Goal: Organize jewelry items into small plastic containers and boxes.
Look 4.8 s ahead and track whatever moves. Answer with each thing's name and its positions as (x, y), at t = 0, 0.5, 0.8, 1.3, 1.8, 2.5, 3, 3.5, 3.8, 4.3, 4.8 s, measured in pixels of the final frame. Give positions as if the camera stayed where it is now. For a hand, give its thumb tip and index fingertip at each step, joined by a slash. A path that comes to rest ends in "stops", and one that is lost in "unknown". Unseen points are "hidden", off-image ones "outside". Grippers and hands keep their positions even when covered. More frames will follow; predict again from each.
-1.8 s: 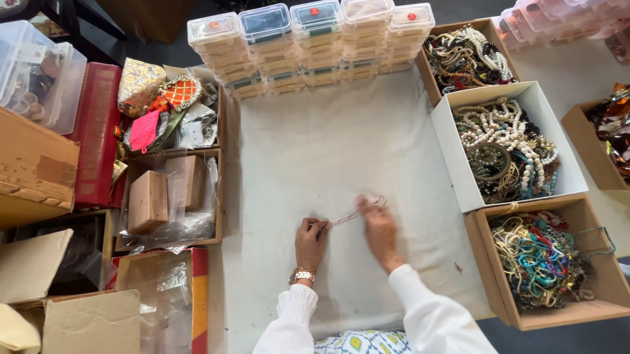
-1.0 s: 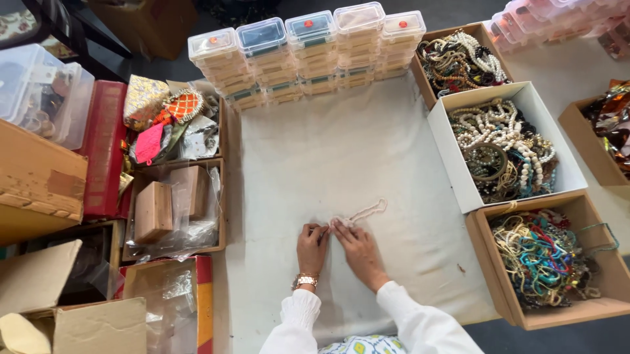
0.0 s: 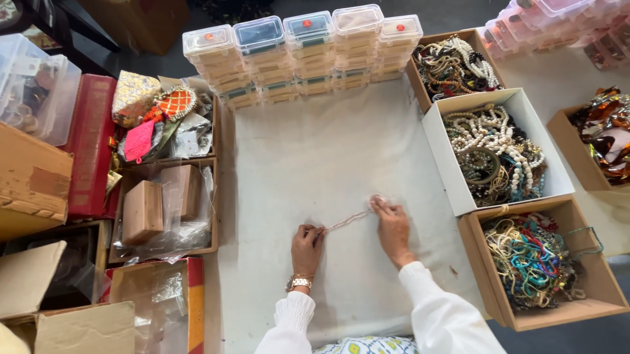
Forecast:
small pink cloth: (377, 202) (383, 201) (392, 193) (383, 203) (410, 209) stops
left hand: (325, 232)/(321, 229) (324, 231)/(321, 228) (324, 231)/(320, 229) (324, 231)/(320, 229) (321, 229)/(319, 226) (319, 231)/(315, 229) (317, 231)/(317, 225) (315, 226)/(311, 220) (318, 232)/(324, 230) (316, 224)/(320, 225) (315, 218)/(318, 219)
right hand: (383, 218)/(371, 201) (390, 218)/(376, 199) (394, 208)/(391, 193) (393, 219)/(379, 201) (379, 220)/(371, 206) (373, 218)/(374, 209) (375, 214)/(376, 209) stops

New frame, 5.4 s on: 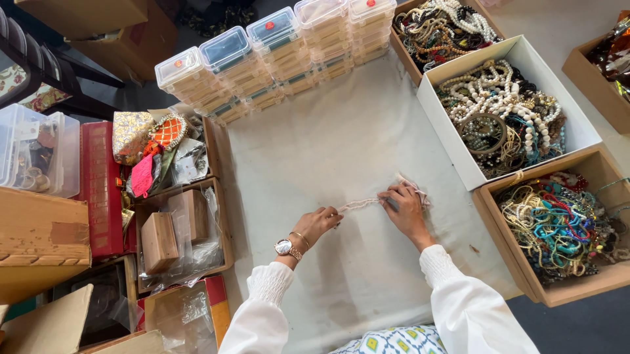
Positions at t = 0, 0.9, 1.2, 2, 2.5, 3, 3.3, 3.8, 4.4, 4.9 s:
pale pink bead necklace: (358, 205) (358, 216) (356, 229) (347, 234) (334, 238) (328, 226) (337, 217) (339, 218) stops
left hand: (331, 224)/(339, 217) (337, 221)/(334, 221) (337, 222)/(334, 219) (355, 257)/(346, 250) (322, 251)/(323, 248) (311, 226)/(315, 223) (325, 214)/(330, 208) (350, 211)/(353, 209) (318, 229)/(316, 225) (359, 247)/(346, 220)
right hand: (381, 201)/(380, 195) (384, 220)/(383, 217) (377, 245)/(384, 244) (353, 229)/(337, 221) (353, 233)/(340, 224) (353, 235)/(338, 225) (351, 236)/(338, 225) (353, 237)/(345, 228) (355, 241)/(336, 228) (354, 223)/(343, 212)

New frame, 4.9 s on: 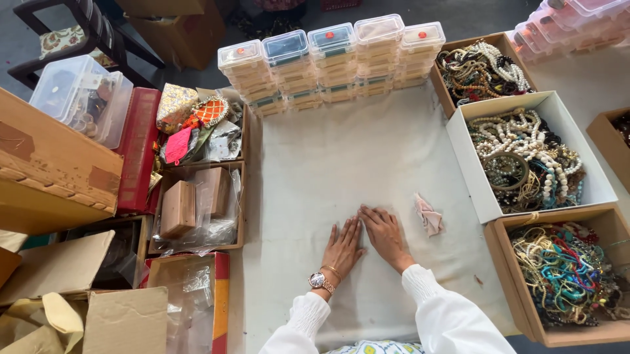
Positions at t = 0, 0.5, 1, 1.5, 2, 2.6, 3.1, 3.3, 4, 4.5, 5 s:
pale pink bead necklace: (357, 219) (357, 219) (355, 224) (359, 222) (359, 219) (361, 210) (359, 209) (368, 210) stops
left hand: (365, 249)/(358, 221) (366, 250)/(358, 220) (345, 233)/(349, 215) (355, 228)/(353, 220) (359, 229)/(351, 218) (358, 216)/(354, 211) (352, 219)/(344, 208) (346, 248)/(340, 232) (347, 297)/(347, 283) (336, 311)/(339, 304) (270, 353)/(268, 350)
right hand: (367, 225)/(360, 211) (367, 228)/(367, 222) (366, 231)/(367, 224) (367, 227)/(368, 223) (367, 225)/(368, 217) (368, 215)/(369, 210) (377, 219)/(376, 211) (381, 217)/(378, 210) (377, 216)/(378, 199) (386, 209)/(385, 196) (306, 246)/(304, 243)

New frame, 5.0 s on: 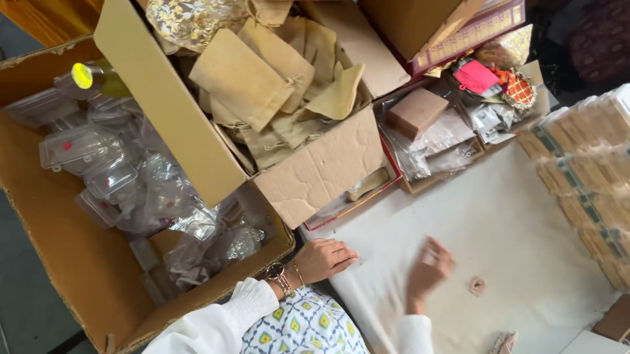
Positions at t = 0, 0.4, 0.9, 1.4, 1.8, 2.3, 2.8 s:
small clear plastic bag: hidden hidden (381, 218) (437, 297) (459, 347) (454, 336) (453, 308)
left hand: (353, 261)/(352, 257) (338, 259)/(330, 257) (331, 232)/(330, 228) (444, 295)/(439, 288) (456, 347)/(449, 340) (452, 334)/(444, 328) (452, 303)/(444, 298)
right hand: (428, 244)/(431, 242) (307, 210)/(315, 203) (410, 232)/(388, 216) (434, 305)/(443, 292) outside/(458, 337) (461, 351)/(458, 332) (464, 328)/(466, 319)

